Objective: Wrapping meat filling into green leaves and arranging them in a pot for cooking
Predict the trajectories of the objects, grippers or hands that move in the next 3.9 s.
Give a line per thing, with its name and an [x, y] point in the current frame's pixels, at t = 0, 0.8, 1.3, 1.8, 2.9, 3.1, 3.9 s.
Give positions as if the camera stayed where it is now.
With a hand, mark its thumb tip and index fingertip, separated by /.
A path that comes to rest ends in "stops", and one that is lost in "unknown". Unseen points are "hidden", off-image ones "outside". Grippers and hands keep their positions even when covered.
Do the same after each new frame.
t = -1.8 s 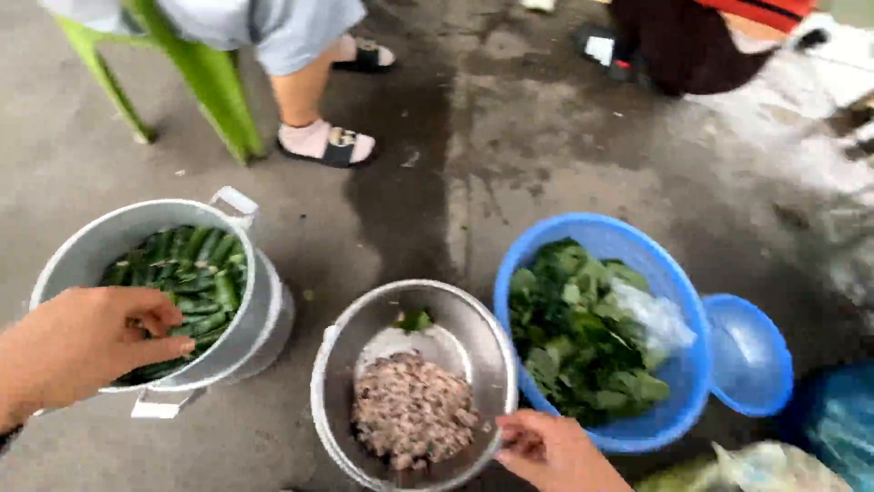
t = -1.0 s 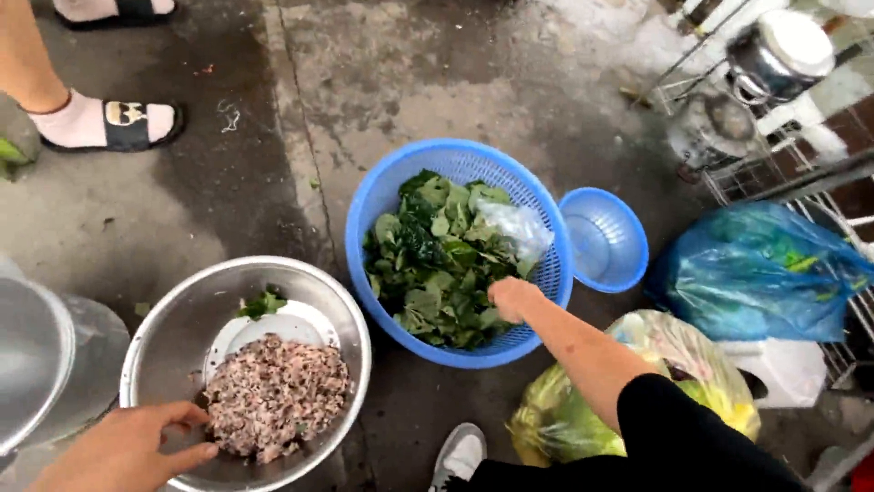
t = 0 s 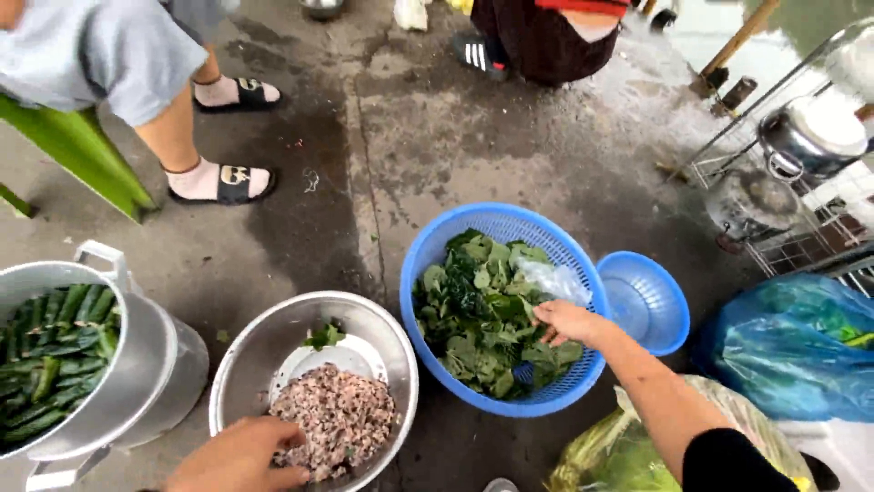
left hand: [309, 477]/[302, 447] outside/[300, 471] [326, 470]/[317, 456] [365, 425]/[361, 398] [323, 439]/[317, 413] [312, 453]/[320, 430] [321, 473]/[323, 456]
right hand: [533, 309]/[535, 323] [493, 303]/[498, 289] [465, 291]/[473, 279] [462, 279]/[473, 260] [425, 308]/[423, 279] [456, 335]/[449, 314] [416, 292]/[424, 290]

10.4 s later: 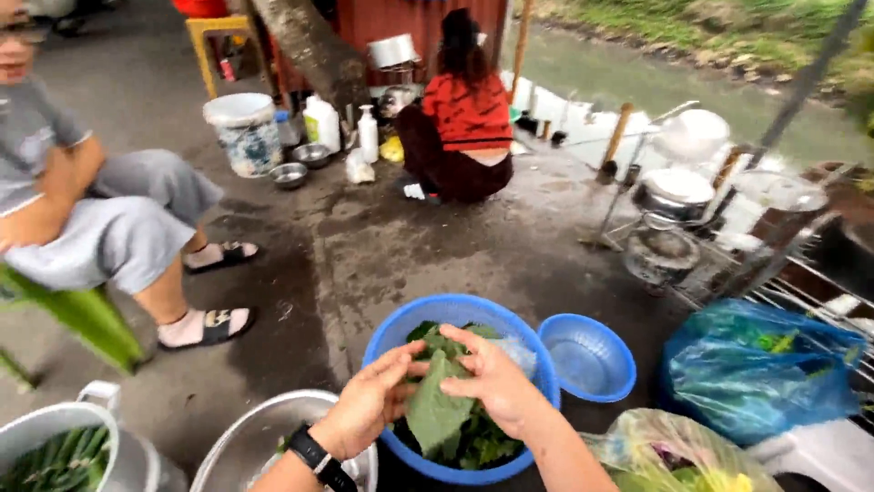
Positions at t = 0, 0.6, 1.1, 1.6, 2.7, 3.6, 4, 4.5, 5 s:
green wrapping leaves: [437, 406] [326, 467] [282, 480] [285, 479] outside outside outside [166, 429] [138, 418]
left hand: [406, 356]/[425, 347] [312, 456]/[292, 470] [267, 487]/outside [264, 473]/[277, 452] outside/[290, 490] outside outside [155, 459]/[154, 414] [127, 442]/[130, 405]
right hand: [440, 383]/[440, 329] [332, 434]/[333, 411] [285, 481]/[278, 466] unknown

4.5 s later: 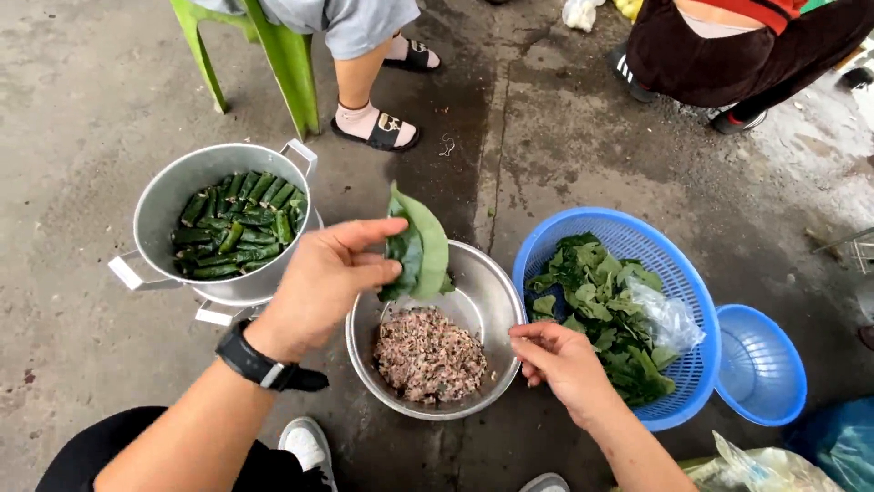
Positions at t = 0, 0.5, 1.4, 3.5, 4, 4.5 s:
green wrapping leaves: [415, 249] [385, 219] [385, 244] [407, 252] [445, 253] [438, 277]
left hand: [401, 273]/[407, 227] [371, 238]/[379, 201] [367, 258]/[385, 225] [388, 261]/[404, 232] [426, 269]/[444, 238] [423, 296]/[415, 226]
right hand: [514, 343]/[506, 337] [402, 373]/[431, 355] [433, 352]/[445, 339] unknown

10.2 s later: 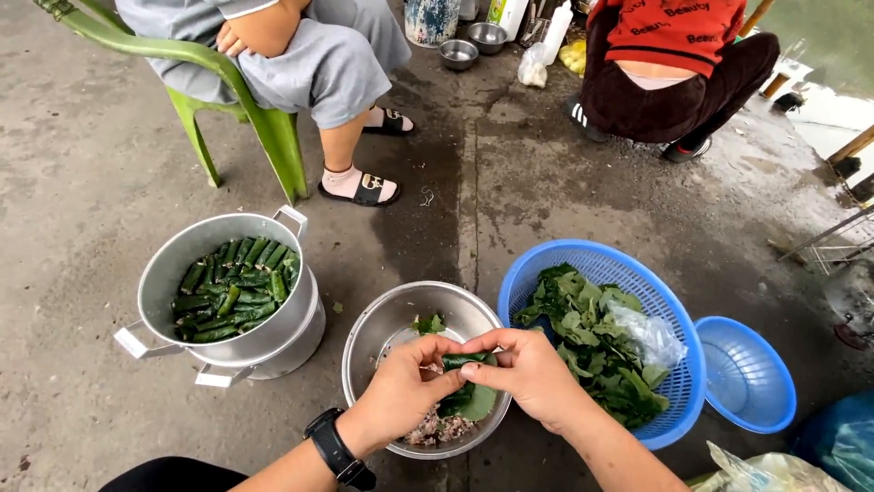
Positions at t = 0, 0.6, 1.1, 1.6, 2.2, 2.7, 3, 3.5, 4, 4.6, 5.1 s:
green wrapping leaves: [468, 381] [468, 378] [466, 380] [473, 367] [473, 362] [468, 366] [464, 364] [466, 377] [464, 381] [470, 393] [465, 384]
left hand: [466, 372]/[471, 356] [459, 368]/[466, 353] [458, 372]/[467, 356] [465, 373]/[472, 344] [464, 371]/[469, 340] [461, 364]/[467, 348] [454, 358]/[461, 346] [464, 372]/[468, 345] [464, 375]/[472, 357] [470, 389]/[481, 369] [468, 377]/[472, 358]
right hand: [463, 372]/[459, 353] [467, 371]/[463, 354] [467, 377]/[465, 363] [470, 377]/[467, 331] [473, 366]/[467, 338] [472, 370]/[464, 344] [479, 372]/[468, 336] [479, 366]/[471, 346] [472, 384]/[465, 350] [491, 391]/[466, 358] [473, 377]/[470, 350]

